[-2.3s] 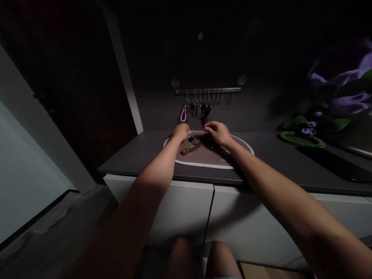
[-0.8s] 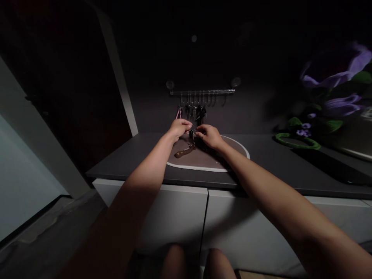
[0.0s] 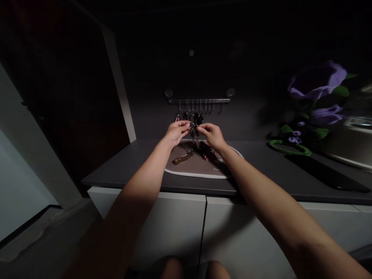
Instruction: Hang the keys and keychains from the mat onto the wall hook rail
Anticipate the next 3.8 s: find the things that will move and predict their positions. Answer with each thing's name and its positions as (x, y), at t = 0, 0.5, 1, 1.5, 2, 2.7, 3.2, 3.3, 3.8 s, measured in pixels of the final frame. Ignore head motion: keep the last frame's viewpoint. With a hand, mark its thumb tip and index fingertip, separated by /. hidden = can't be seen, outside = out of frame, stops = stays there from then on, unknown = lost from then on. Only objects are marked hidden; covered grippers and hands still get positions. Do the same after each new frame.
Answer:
small metal key bunch: (194, 132) (199, 129) (203, 129) (210, 121) (207, 115) (205, 116) stops
right hand: (197, 128)/(197, 128) (202, 122)/(202, 124) (207, 120)/(207, 121) (210, 112)/(210, 114) (209, 108)/(208, 110) (208, 107)/(209, 108) (208, 110)/(209, 111) (208, 111)/(209, 112) (208, 114)/(209, 113)

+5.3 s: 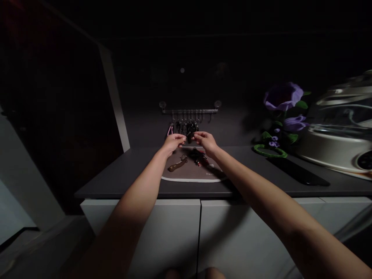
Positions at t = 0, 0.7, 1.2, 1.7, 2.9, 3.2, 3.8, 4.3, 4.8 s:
brown leather strap keychain: (177, 164) (177, 164) (177, 164) (181, 161) (190, 149) (192, 148) (199, 139) (205, 127) (205, 130)
left hand: (186, 139)/(186, 138) (184, 157)/(185, 155) (184, 156)/(181, 155) (185, 148)/(182, 150) (191, 134)/(187, 138) (192, 135)/(188, 138) (187, 133)/(188, 138) (188, 140)/(186, 145) (187, 140)/(185, 145)
right hand: (194, 136)/(194, 134) (195, 144)/(194, 145) (193, 144)/(192, 145) (193, 144)/(192, 145) (191, 141)/(189, 139) (191, 140)/(190, 140) (200, 130)/(200, 133) (204, 117)/(203, 120) (203, 118)/(202, 121)

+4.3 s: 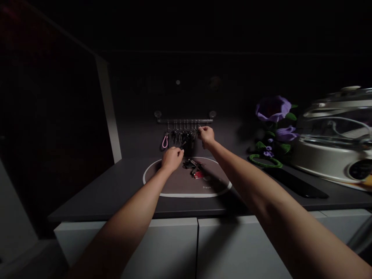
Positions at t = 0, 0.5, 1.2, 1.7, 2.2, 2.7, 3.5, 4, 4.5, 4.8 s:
key bunch with green and black fob: (191, 165) (191, 165) (191, 165) (191, 165) (191, 165) (191, 166) (188, 164) (188, 162) (187, 160) (185, 158)
left hand: (183, 150)/(182, 155) (182, 150)/(180, 155) (182, 152)/(180, 156) (184, 155)/(184, 156) (186, 160)/(187, 159) (187, 161)/(188, 161) (181, 149)/(182, 152) (183, 146)/(183, 148) (184, 144)/(184, 146) (180, 142)/(181, 144)
right hand: (199, 126)/(198, 129) (198, 128)/(197, 130) (198, 131)/(197, 133) (198, 136)/(198, 135) (201, 147)/(200, 146) (199, 152)/(197, 152) (194, 152)/(193, 153) (186, 157)/(189, 154) (188, 156)/(189, 154) (192, 149)/(190, 148)

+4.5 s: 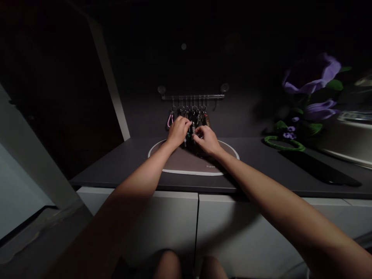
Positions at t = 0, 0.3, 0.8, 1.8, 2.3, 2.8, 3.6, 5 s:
key bunch with green and black fob: (189, 136) (187, 135) (190, 137) (195, 139) (205, 130) (213, 116) (214, 118) (208, 119)
left hand: (190, 122)/(190, 124) (185, 120)/(187, 123) (186, 120)/(187, 124) (196, 120)/(195, 124) (193, 120)/(192, 124) (190, 121)/(189, 126) (187, 121)/(187, 125) (197, 135)/(196, 133)
right hand: (193, 135)/(195, 133) (198, 127)/(196, 127) (202, 126)/(202, 126) (199, 124)/(199, 127) (207, 115)/(209, 119) (211, 101)/(214, 106) (211, 105)/(211, 106) (210, 119)/(209, 119)

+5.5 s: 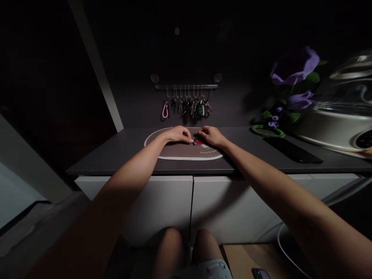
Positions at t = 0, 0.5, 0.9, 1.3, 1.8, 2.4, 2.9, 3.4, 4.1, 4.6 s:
key with red tag: (198, 143) (196, 141) (194, 135) (194, 131) (197, 132) (201, 130) (215, 111) (214, 100) (211, 105) (214, 101)
left hand: (193, 142)/(192, 140) (191, 140)/(192, 138) (192, 130)/(192, 130) (192, 122)/(192, 123) (195, 123)/(194, 125) (195, 123)/(195, 124) (193, 127)/(193, 131) (194, 129)/(194, 132) (193, 129)/(193, 132) (192, 123)/(185, 104)
right hand: (199, 132)/(199, 134) (198, 133)/(198, 133) (195, 131)/(194, 129) (195, 127)/(193, 125) (196, 126)/(197, 126) (202, 122)/(203, 123) (213, 104)/(216, 107) (215, 91)/(215, 95) (214, 99)/(213, 101) (211, 106)/(218, 96)

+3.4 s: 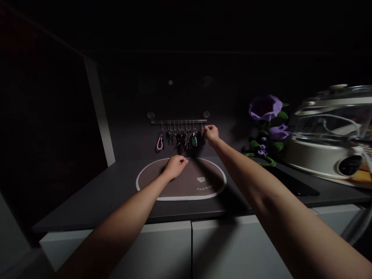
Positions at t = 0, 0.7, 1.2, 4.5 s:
key bunch with green and black fob: (194, 140) (194, 140) (194, 140) (188, 150)
left hand: (187, 161)/(188, 164) (187, 161)/(187, 164) (185, 156)/(177, 137) unknown
right hand: (204, 125)/(204, 127) (203, 131)/(203, 132) (202, 139)/(207, 130) (185, 140)/(188, 137)

